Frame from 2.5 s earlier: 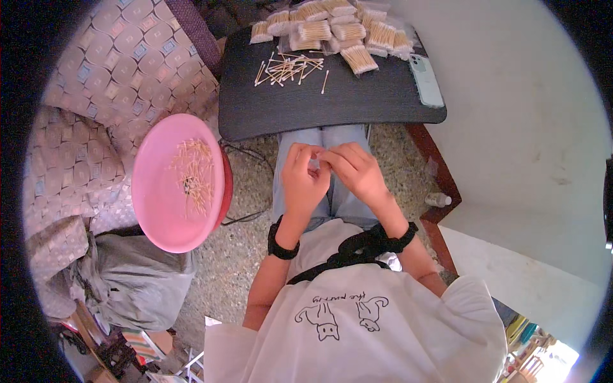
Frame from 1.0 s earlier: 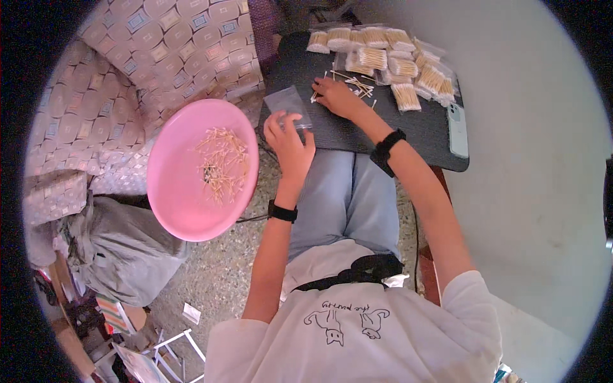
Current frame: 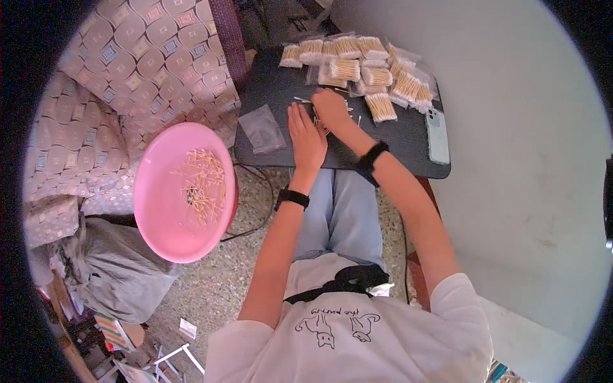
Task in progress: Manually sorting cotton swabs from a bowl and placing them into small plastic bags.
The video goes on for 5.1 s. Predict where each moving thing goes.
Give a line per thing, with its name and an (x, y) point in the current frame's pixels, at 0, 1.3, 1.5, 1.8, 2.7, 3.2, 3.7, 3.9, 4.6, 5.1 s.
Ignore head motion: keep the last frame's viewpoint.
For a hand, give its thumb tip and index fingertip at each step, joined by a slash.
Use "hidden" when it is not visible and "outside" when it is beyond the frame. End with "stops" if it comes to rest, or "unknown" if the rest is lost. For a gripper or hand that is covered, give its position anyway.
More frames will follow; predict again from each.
bunch of wooden cotton swabs: (321, 119) (333, 129) (328, 114) (327, 127) (342, 132) (339, 130) (338, 130) (339, 133) (336, 135) (334, 137)
left hand: (320, 124)/(305, 105) (326, 121)/(319, 104) (328, 113)/(324, 100) (315, 106)/(317, 97) (330, 129)/(335, 115) (331, 138)/(330, 117) (332, 135)/(334, 116) (336, 135)/(340, 119) (327, 134)/(327, 123) (324, 136)/(323, 133)
right hand: (317, 105)/(319, 104) (341, 122)/(344, 105) (331, 113)/(331, 100) (337, 108)/(337, 97) (344, 140)/(346, 119) (346, 137)/(342, 117) (348, 136)/(345, 111) (343, 131)/(343, 107) (336, 137)/(332, 122) (332, 143)/(333, 133)

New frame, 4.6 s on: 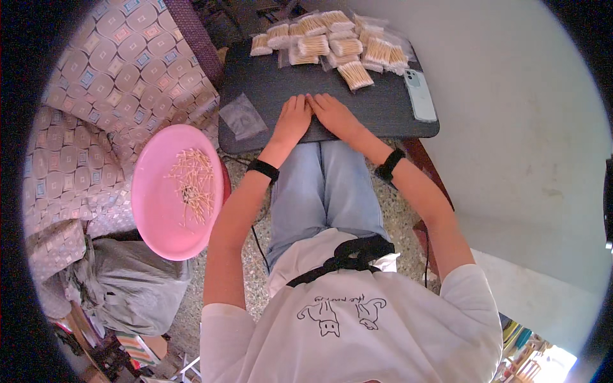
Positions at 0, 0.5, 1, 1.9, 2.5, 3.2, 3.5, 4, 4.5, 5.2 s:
small clear plastic bag: (242, 116) (242, 116) (242, 116) (242, 116) (241, 114) (270, 122) (260, 126) (274, 133) (289, 140) (309, 151)
bunch of wooden cotton swabs: (318, 111) (316, 113) hidden hidden (303, 141) (287, 133) (292, 135) (295, 136) (304, 148) (309, 158)
left hand: (308, 111)/(307, 100) (306, 114)/(304, 111) (316, 125)/(313, 115) (294, 116)/(301, 123) (265, 130)/(262, 122) (270, 134)/(269, 126) (282, 136)/(282, 131) (276, 138)/(266, 117) (299, 147)/(296, 140) (304, 146)/(299, 146)
right hand: (317, 112)/(311, 98) (315, 119)/(314, 109) (305, 102)/(300, 95) (300, 125)/(302, 132) (306, 142)/(301, 152) (290, 136)/(288, 136) (292, 137)/(286, 130) (298, 141)/(295, 137) (300, 154)/(296, 136) (309, 139)/(306, 136)

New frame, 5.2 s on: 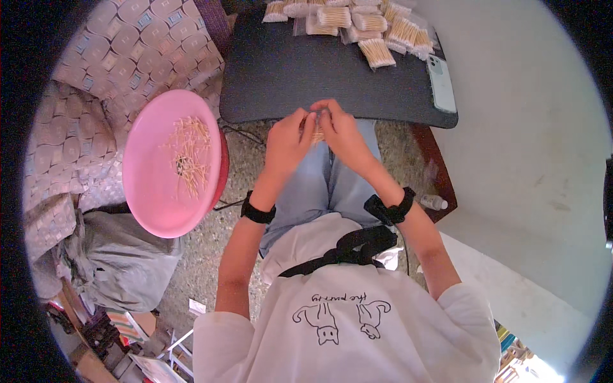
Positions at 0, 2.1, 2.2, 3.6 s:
small clear plastic bag: (318, 127) (305, 134) (305, 135) (310, 126)
bunch of wooden cotton swabs: (318, 135) (300, 151) (300, 152) (310, 132)
left hand: (313, 121)/(308, 121) (305, 125)/(303, 121) (305, 125)/(302, 121) (299, 123)/(302, 118)
right hand: (320, 114)/(317, 110) (317, 141)/(306, 138) (318, 141)/(307, 138) (322, 123)/(318, 116)

